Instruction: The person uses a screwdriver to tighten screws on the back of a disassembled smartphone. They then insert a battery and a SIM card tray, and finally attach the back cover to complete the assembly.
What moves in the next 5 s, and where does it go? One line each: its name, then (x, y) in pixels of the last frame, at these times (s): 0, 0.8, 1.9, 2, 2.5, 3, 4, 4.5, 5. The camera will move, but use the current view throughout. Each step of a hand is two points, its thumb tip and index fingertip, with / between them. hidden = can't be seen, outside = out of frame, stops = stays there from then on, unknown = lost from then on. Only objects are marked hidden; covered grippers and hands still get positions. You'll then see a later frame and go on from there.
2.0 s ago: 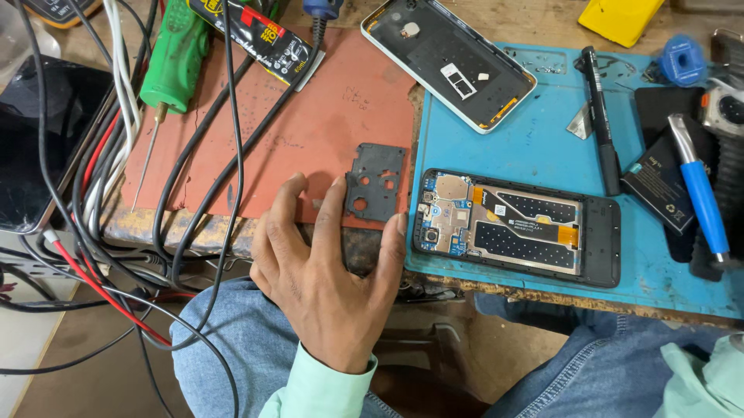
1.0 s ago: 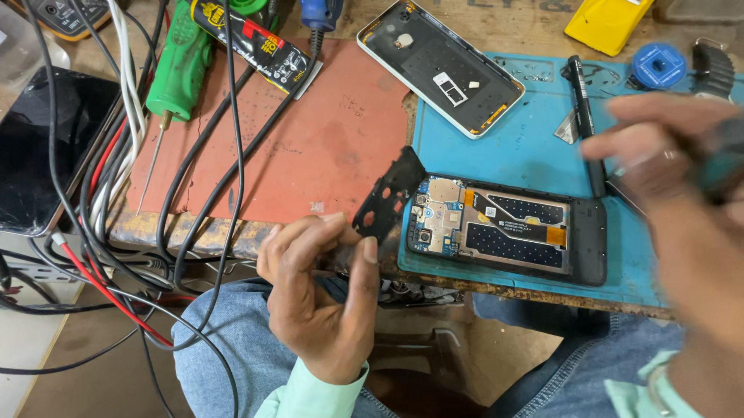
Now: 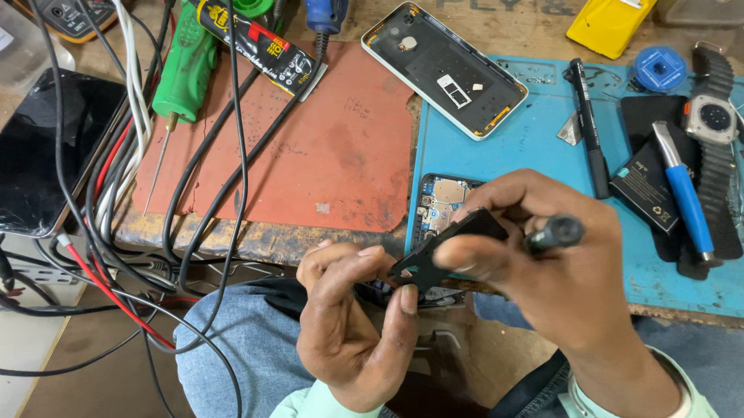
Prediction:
black plastic motherboard cover: (442, 246) (453, 210) (441, 214) (440, 213) (444, 216) (447, 220) (439, 236) (432, 234) (446, 230)
disassembled black smartphone: (445, 202) (445, 202) (491, 227) (494, 230) (491, 244) (491, 245) (516, 238) (586, 205) (512, 223)
green precision screwdriver: (544, 239) (522, 190) (475, 204) (473, 208) (504, 196) (494, 199) (502, 256) (490, 238) (513, 216)
left hand: (409, 291)/(373, 249) (447, 262)/(392, 214) (444, 267)/(415, 233) (442, 267)/(415, 231) (444, 267)/(417, 234) (459, 268)/(421, 240) (446, 267)/(426, 262) (444, 264)/(424, 261) (444, 268)/(416, 218)
right hand: (449, 247)/(461, 224) (474, 198)/(472, 166) (447, 231)/(457, 181) (439, 228)/(448, 178) (471, 218)/(486, 182) (463, 209)/(468, 181) (486, 260)/(466, 200) (450, 244)/(449, 229) (479, 254)/(481, 188)

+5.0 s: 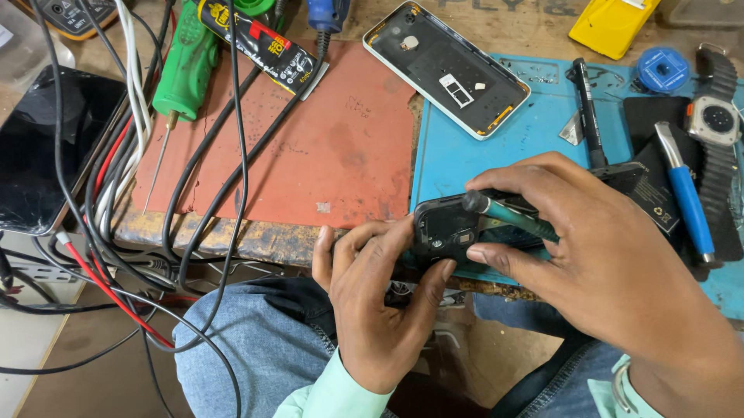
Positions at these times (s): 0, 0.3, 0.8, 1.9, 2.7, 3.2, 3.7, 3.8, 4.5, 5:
black plastic motherboard cover: (446, 230) (443, 226) (444, 226) (438, 221) (440, 215) stops
disassembled black smartphone: (514, 224) (508, 213) (495, 236) (511, 223) (514, 222) (514, 228) (515, 226) (515, 226) (515, 225) (500, 231)
green precision screwdriver: (514, 217) (517, 216) (511, 191) (661, 94) (618, 104) (559, 130) (555, 136) (554, 136) (554, 135) (529, 161)
left hand: (445, 269)/(416, 218) (444, 262)/(410, 200) (459, 265)/(404, 215) (468, 265)/(415, 222) (487, 286)/(437, 228) (494, 302)/(448, 236) (439, 284)/(451, 233) (441, 285)/(450, 234) stops
right hand: (480, 255)/(482, 188) (477, 235)/(472, 180) (478, 199)/(494, 180) (617, 124)/(625, 111) (572, 125)/(596, 104) (530, 141)/(617, 67) (527, 144)/(608, 70) (529, 145)/(608, 72) (525, 155)/(608, 72) (500, 186)/(579, 101)

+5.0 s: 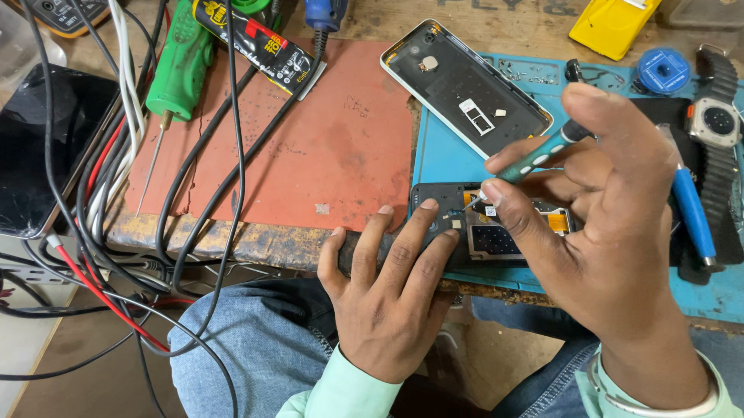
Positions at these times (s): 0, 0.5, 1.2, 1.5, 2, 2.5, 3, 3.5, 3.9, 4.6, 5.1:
disassembled black smartphone: (499, 232) (523, 222) (492, 235) (488, 235) (486, 237) (487, 237) (511, 225) (513, 224) (513, 225) (512, 225) (502, 229)
green precision screwdriver: (529, 163) (505, 178) (519, 170) (511, 166) (496, 176) (502, 166) (623, 95) (586, 111) (583, 111) (549, 130) (508, 152)
left hand: (444, 290)/(451, 234) (436, 261)/(446, 234) (433, 265)/(447, 235) (432, 264)/(444, 233) (429, 265)/(445, 237) (428, 266)/(442, 236) (430, 265)/(444, 237) (433, 267)/(446, 237) (434, 267)/(448, 237) (429, 270)/(447, 238) (435, 278)/(451, 239)
right hand: (500, 188)/(581, 102) (472, 201)/(548, 119) (485, 186)/(588, 86) (480, 187)/(577, 93) (474, 196)/(536, 103) (481, 196)/(553, 102) (606, 132)/(684, 92) (581, 115)/(634, 112) (584, 115)/(644, 107) (547, 144)/(632, 66) (501, 165)/(578, 89)

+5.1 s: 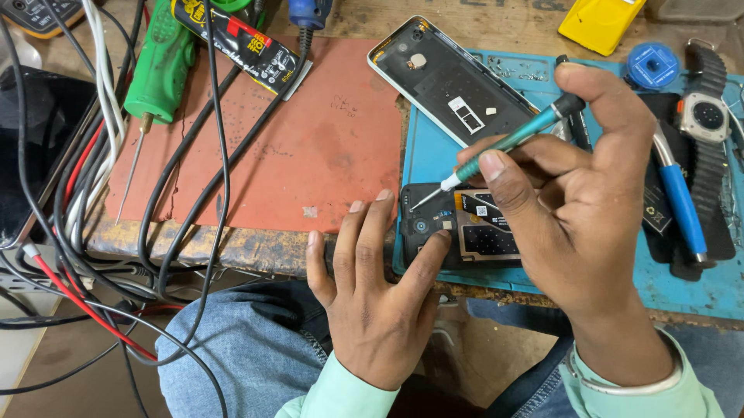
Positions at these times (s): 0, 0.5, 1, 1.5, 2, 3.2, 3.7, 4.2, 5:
disassembled black smartphone: (494, 228) (494, 226) (496, 226) (493, 228) (492, 229) (573, 197) (492, 223) (572, 197) (556, 204)
green precision screwdriver: (498, 150) (502, 150) (503, 149) (501, 150) (498, 153) (437, 186) (452, 170) (446, 172) (438, 181)
right hand: (491, 163)/(567, 86) (496, 160)/(568, 80) (500, 160)/(569, 79) (495, 164)/(570, 81) (489, 170)/(562, 88) (408, 202)/(429, 120) (419, 198)/(461, 85) (425, 192)/(475, 109) (419, 212)/(455, 131)

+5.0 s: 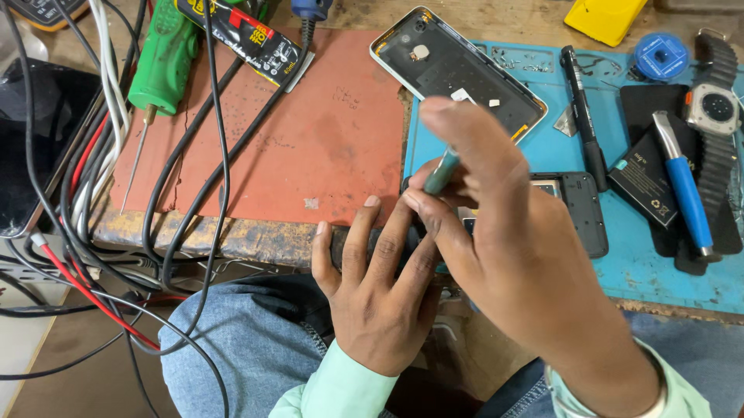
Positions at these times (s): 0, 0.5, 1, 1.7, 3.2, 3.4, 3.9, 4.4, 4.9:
black plastic motherboard cover: (420, 222) (438, 211) (439, 212) (438, 215) (433, 202) stops
disassembled black smartphone: (560, 197) (510, 218) (510, 217) (507, 223) (523, 229) (512, 211) (515, 222) (510, 215) (500, 201)
green precision screwdriver: (441, 173) (615, 85) (588, 95) (539, 156) (493, 215) (500, 226) (492, 216) (509, 219) (489, 226)
left hand: (428, 267)/(438, 224) (429, 263)/(441, 230) (429, 260)/(443, 229) (431, 270)/(433, 255) (471, 296)/(479, 269) (471, 298)/(480, 269) (466, 298)/(450, 281) (452, 276)/(437, 254) (453, 277)/(441, 256)
right hand: (422, 205)/(458, 122) (607, 102)/(666, 66) (578, 97)/(642, 81) (524, 159)/(621, 69) (492, 256)/(524, 161) (479, 250)/(520, 155) (493, 264)/(540, 177) (484, 243)/(524, 175) (492, 262)/(522, 169)

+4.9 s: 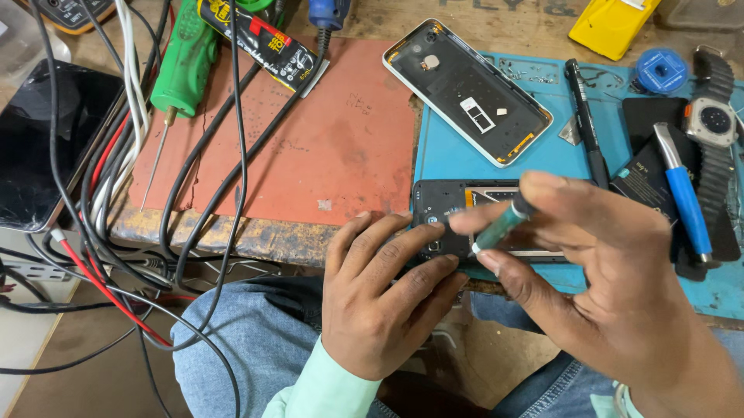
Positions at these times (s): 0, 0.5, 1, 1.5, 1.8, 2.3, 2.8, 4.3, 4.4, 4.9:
disassembled black smartphone: (505, 207) (514, 199) (519, 227) (487, 211) (482, 232) (479, 223) (514, 235) stops
green precision screwdriver: (495, 230) (489, 236) (505, 209) (506, 202) (511, 200) (507, 211) hidden (556, 128) (560, 128) (572, 131)
right hand: (497, 265)/(529, 175) (481, 263)/(513, 189) (484, 248)/(557, 152) (487, 236)/(544, 134) (505, 239)/(566, 130) (503, 241)/(543, 148) (625, 326)/(665, 286) (542, 136)/(558, 111) (544, 137)/(563, 115) (559, 146)/(693, 65)

